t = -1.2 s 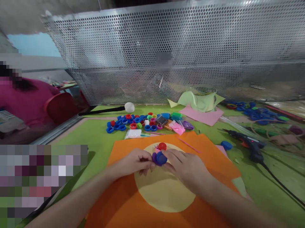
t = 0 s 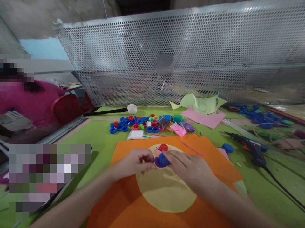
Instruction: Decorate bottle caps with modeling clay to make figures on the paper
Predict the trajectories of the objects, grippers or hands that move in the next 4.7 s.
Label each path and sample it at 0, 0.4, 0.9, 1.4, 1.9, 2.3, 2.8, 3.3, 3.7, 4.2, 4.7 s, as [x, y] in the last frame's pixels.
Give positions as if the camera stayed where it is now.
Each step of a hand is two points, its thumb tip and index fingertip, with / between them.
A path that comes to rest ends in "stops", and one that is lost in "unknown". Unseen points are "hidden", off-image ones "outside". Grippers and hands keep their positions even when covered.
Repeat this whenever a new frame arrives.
blue bottle cap snail with purple clay body: [162, 161] [163, 163] [161, 164] [168, 168] [166, 168] [165, 167] [164, 171] stops
plastic bag of purple clay: [189, 127] [189, 127] [189, 127] [189, 127] [189, 127] [189, 127] [189, 127] [188, 127] [175, 135] [170, 152] [167, 146]
left hand: [156, 166]/[151, 166] [156, 161]/[148, 169] [157, 159]/[147, 169] [153, 150]/[143, 160] [157, 170]/[143, 170] [156, 168]/[144, 170] [155, 168]/[144, 171] [153, 163]/[151, 165] [156, 146]/[158, 145] [170, 146]/[161, 154] [167, 149]/[164, 160]
right hand: [174, 160]/[165, 154] [172, 162]/[165, 156] [167, 168]/[163, 158] [175, 172]/[170, 168] [173, 173]/[168, 167] [172, 173]/[165, 164] [176, 163]/[170, 155] [186, 127]/[185, 122] [178, 140]/[171, 128] [171, 156]/[176, 141] [167, 156]/[170, 165]

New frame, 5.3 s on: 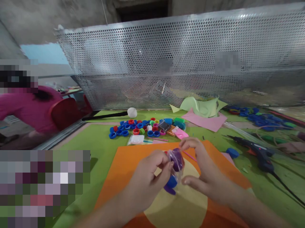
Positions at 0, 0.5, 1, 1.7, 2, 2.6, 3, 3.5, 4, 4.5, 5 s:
plastic bag of purple clay: [176, 161] [182, 164] [181, 166] [180, 171] [181, 169] [186, 163] [183, 169] [181, 170] [183, 164] [186, 167] [182, 170]
left hand: [170, 162]/[167, 174] [164, 159]/[164, 164] [169, 161]/[175, 163] [169, 162]/[177, 168] [161, 153]/[166, 157] [168, 157]/[174, 156] [170, 163]/[176, 166] [170, 163]/[177, 165] [166, 151]/[170, 157] [171, 161]/[177, 157] [173, 163]/[179, 165]
right hand: [176, 174]/[180, 153] [177, 172]/[175, 156] [177, 172]/[173, 156] [177, 176]/[168, 159] [179, 174]/[173, 158] [181, 166]/[179, 153] [180, 176]/[173, 160] [177, 176]/[170, 160] [178, 169]/[176, 154] [180, 173]/[177, 156] [177, 180]/[171, 161]

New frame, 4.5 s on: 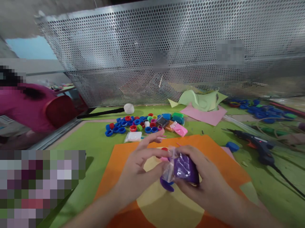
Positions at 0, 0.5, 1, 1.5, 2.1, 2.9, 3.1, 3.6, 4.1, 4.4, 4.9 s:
plastic bag of purple clay: [183, 168] [179, 172] [183, 151] [188, 162] [187, 157] [185, 158] [183, 165] [178, 166] [199, 144] [199, 144] [194, 153]
left hand: [167, 160]/[174, 156] [170, 162]/[176, 165] [155, 139]/[158, 144] [163, 146]/[164, 153] [165, 150]/[168, 153] [171, 158]/[170, 160] [170, 159]/[170, 161] [166, 153]/[167, 157] [162, 147]/[164, 145] [162, 150]/[167, 149] [168, 155]/[167, 159]
right hand: [177, 172]/[174, 155] [174, 179]/[168, 160] [181, 153]/[177, 150] [178, 148]/[179, 153] [181, 141]/[178, 148] [177, 155]/[175, 157] [174, 159]/[175, 161] [176, 153]/[172, 159] [196, 129]/[191, 134] [195, 130]/[192, 135] [189, 134]/[186, 141]

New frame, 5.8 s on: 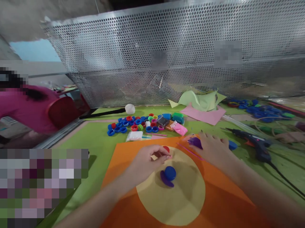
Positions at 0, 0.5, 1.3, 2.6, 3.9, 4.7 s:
plastic bag of purple clay: [194, 143] [181, 149] [171, 156] [181, 160] [177, 165] [177, 162]
left hand: [169, 156]/[167, 159] [163, 146]/[165, 149] [175, 171]/[165, 178] [160, 153]/[154, 155] [165, 157]/[169, 165] [169, 156]/[172, 157]
right hand: [192, 143]/[198, 139] [184, 154]/[176, 139] [173, 167]/[181, 177] [177, 166]/[174, 149] [171, 174]/[172, 158] [171, 169]/[174, 156]

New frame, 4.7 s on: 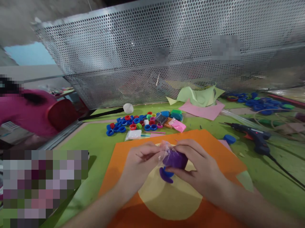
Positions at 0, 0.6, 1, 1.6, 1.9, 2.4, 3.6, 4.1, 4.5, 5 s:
plastic bag of purple clay: [174, 158] [178, 145] [182, 148] [175, 156] [173, 157] [171, 163] [171, 172] [172, 154] [177, 151] [176, 157]
small piece of purple clay: hidden [151, 137] hidden hidden hidden hidden hidden [155, 140] [163, 147] [163, 156]
left hand: [166, 153]/[169, 154] [153, 134]/[153, 140] [162, 143]/[159, 148] [164, 151]/[167, 150] [164, 153]/[168, 150] [170, 159]/[174, 154] [173, 158]/[169, 165] [156, 136]/[156, 145] [162, 142]/[158, 154] [176, 163]/[171, 176]
right hand: [168, 166]/[171, 153] [173, 150]/[176, 137] [178, 136]/[177, 149] [172, 148]/[172, 160] [172, 150]/[170, 160] [170, 157]/[172, 166] [170, 160]/[158, 145] [171, 148]/[169, 153] [173, 144]/[175, 151] [171, 149]/[175, 158]

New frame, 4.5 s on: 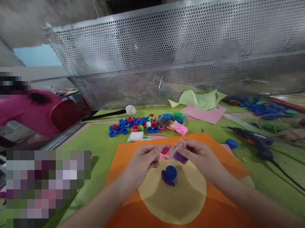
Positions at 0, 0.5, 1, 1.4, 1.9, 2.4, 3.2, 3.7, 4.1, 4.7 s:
plastic bag of purple clay: [180, 153] [180, 159] [188, 151] [192, 132] stops
small piece of purple clay: [165, 149] [165, 158] [166, 167] [176, 153] [181, 147] [178, 143] [174, 150] [172, 153] [170, 155] [173, 159]
left hand: [165, 144]/[161, 156] [179, 165]/[173, 179] [173, 154]/[172, 172] [163, 149]/[175, 157] [162, 148]/[177, 155] [172, 154]/[174, 150] [168, 153]/[168, 154] [168, 154]/[164, 159] [166, 156]/[170, 157] [172, 166]/[177, 162]
right hand: [175, 147]/[178, 154] [174, 152]/[177, 161] [185, 135]/[184, 147] [177, 151]/[172, 141] [183, 144]/[178, 145] [182, 141]/[176, 138] [177, 151]/[175, 153] [174, 156]/[176, 159] [176, 157]/[170, 157] [171, 159]/[171, 165]

